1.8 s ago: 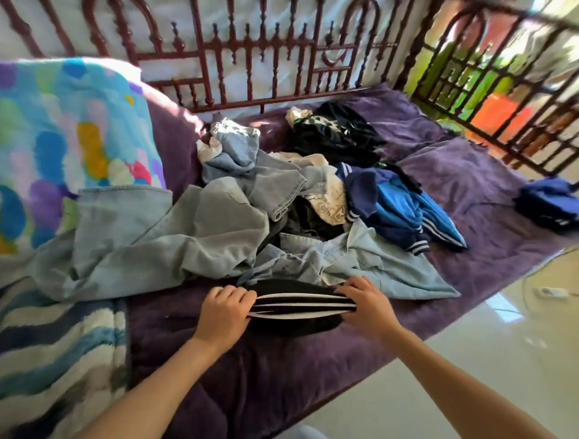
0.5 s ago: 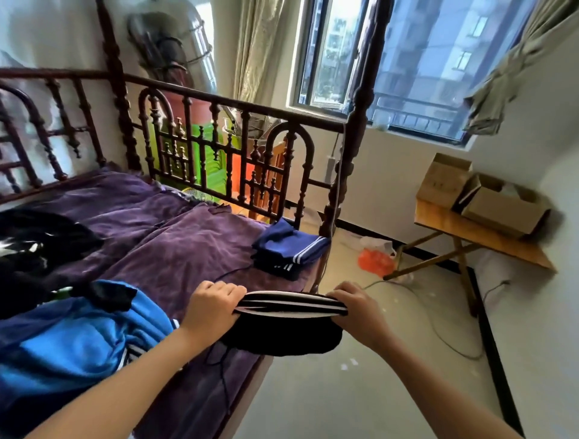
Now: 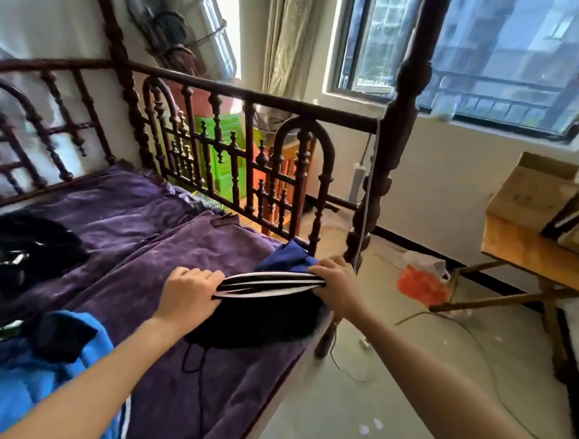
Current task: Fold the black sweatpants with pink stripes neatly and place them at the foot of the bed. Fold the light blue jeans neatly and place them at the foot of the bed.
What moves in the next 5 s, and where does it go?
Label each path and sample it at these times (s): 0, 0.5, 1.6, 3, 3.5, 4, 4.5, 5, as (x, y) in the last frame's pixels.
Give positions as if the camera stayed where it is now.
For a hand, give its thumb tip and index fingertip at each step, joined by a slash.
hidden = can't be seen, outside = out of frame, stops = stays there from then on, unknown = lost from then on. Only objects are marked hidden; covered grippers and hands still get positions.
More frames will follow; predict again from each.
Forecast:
black striped sweatpants: (262, 310) (311, 256) (307, 285) hidden hidden hidden hidden hidden
left hand: (218, 292)/(212, 293) (308, 303)/(306, 298) (175, 287)/(163, 275) unknown
right hand: (313, 286)/(305, 271) (342, 259)/(330, 253) (235, 258)/(224, 243) unknown

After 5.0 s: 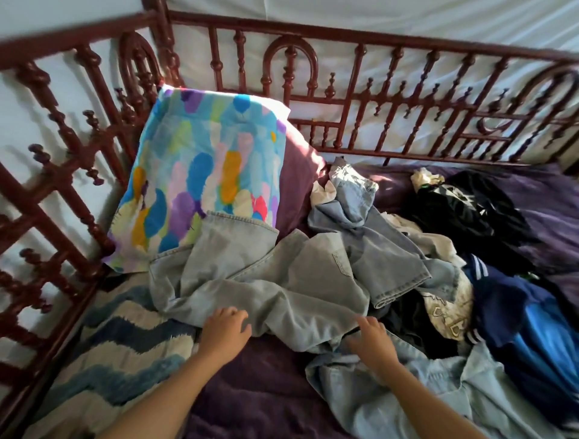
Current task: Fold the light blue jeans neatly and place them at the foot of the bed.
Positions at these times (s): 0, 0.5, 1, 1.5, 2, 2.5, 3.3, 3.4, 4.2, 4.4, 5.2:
light blue-grey jeans: (262, 285) (262, 285) (262, 288) (252, 309) (257, 334) (257, 337) (343, 346) (357, 330) (544, 368) (519, 339) (485, 354)
left hand: (250, 319)/(247, 310) (287, 301)/(284, 283) (278, 348)/(271, 332) (305, 325)/(273, 292) (317, 402)/(317, 382) outside (360, 324)/(360, 313) (358, 302)/(358, 293) (468, 266)/(456, 245) (534, 264)/(457, 208) (398, 252)/(405, 243)
right hand: (347, 334)/(352, 313) (339, 285)/(346, 267) (344, 297)/(341, 282) (320, 409)/(320, 427) (341, 388)/(350, 376) (330, 353)/(358, 336) (502, 267)/(497, 240) (576, 227)/outside outside unknown

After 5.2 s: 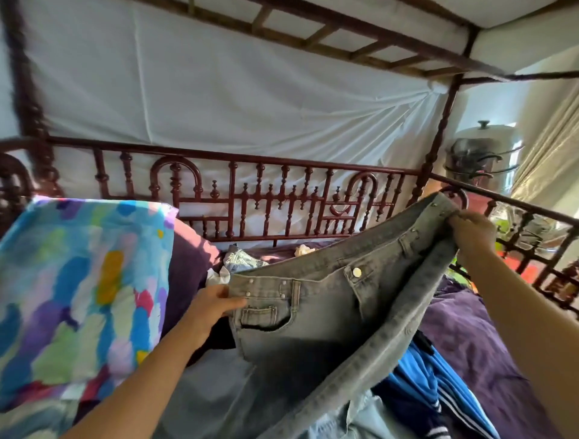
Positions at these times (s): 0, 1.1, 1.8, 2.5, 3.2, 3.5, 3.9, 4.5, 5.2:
light blue-grey jeans: (317, 371) (106, 337) (98, 353) (111, 339) (124, 331) (139, 336) (150, 335) (146, 340) (135, 327)
left hand: (243, 306)/(247, 297) (25, 255)/outside outside (167, 423)/(172, 423) (242, 318)/(243, 318) (246, 319)/(251, 322) (191, 431)/outside outside (106, 437)/(113, 420)
right hand: (450, 220)/(446, 211) (169, 227)/(178, 203) (158, 438)/(175, 402) outside/(194, 436) (226, 403)/(250, 378) (287, 384)/(290, 389) (341, 329)/(343, 321) (217, 438)/(214, 427) outside/(203, 435)

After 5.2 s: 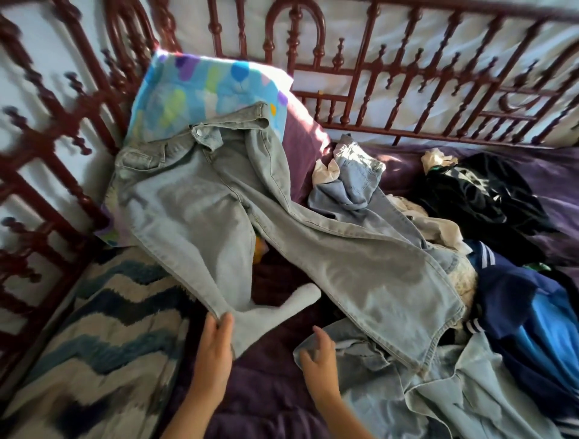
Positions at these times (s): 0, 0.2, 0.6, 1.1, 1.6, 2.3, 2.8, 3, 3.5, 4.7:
light blue-grey jeans: (249, 210) (242, 225) (236, 232) (239, 238) (250, 249) (260, 244) (260, 244) (260, 244) (260, 244) (247, 223)
left hand: (227, 314)/(233, 302) (199, 353)/(216, 345) (222, 428)/(242, 417) outside/(221, 433) outside (208, 426)/(208, 433) (178, 240)/(177, 235) (171, 206)/(169, 202) (169, 159)/(161, 132) (132, 159)/(126, 159)
right hand: (301, 353)/(306, 329) (282, 355)/(298, 326) (288, 397)/(301, 377) (269, 426)/(275, 409) (334, 436)/outside (328, 393)/(331, 369) (268, 240)/(275, 227) (250, 205)/(256, 195) (234, 142)/(229, 126) (269, 120)/(265, 110)

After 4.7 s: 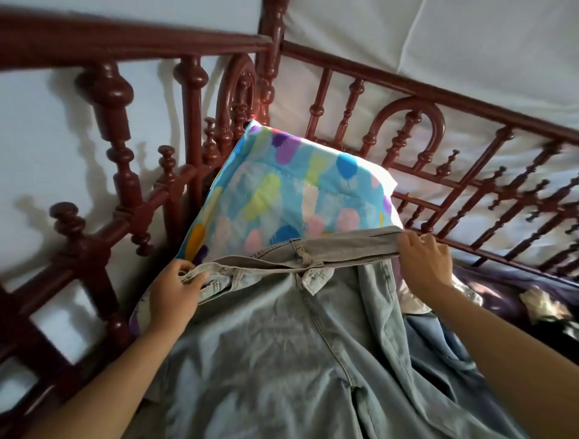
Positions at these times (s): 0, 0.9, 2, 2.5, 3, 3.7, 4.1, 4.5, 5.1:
light blue-grey jeans: (317, 362) outside outside outside outside outside outside outside outside

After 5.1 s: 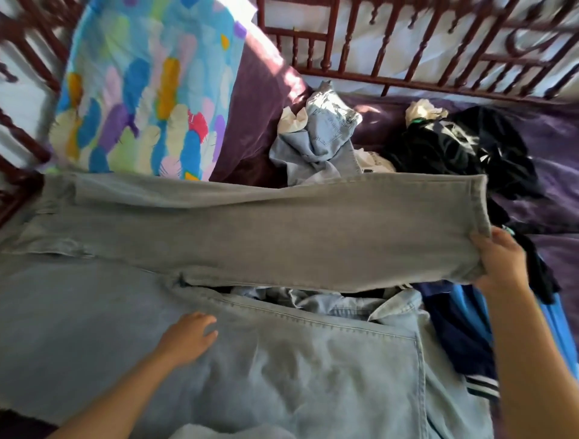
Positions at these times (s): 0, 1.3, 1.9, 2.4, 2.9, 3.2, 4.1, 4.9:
light blue-grey jeans: (222, 281) (207, 295) (184, 264) (185, 321) (140, 364) (170, 362) (170, 362) (186, 363)
left hand: (217, 326)/(217, 310) (139, 190)/(145, 172) (90, 140)/(73, 141) outside outside outside (228, 438)/(224, 382) (219, 398)/(225, 388)
right hand: (471, 232)/(476, 232) (296, 220)/(304, 207) (338, 209)/(341, 210) (281, 365)/(274, 334) outside outside/(266, 407) (334, 437)/(336, 397) (415, 405)/(432, 411)

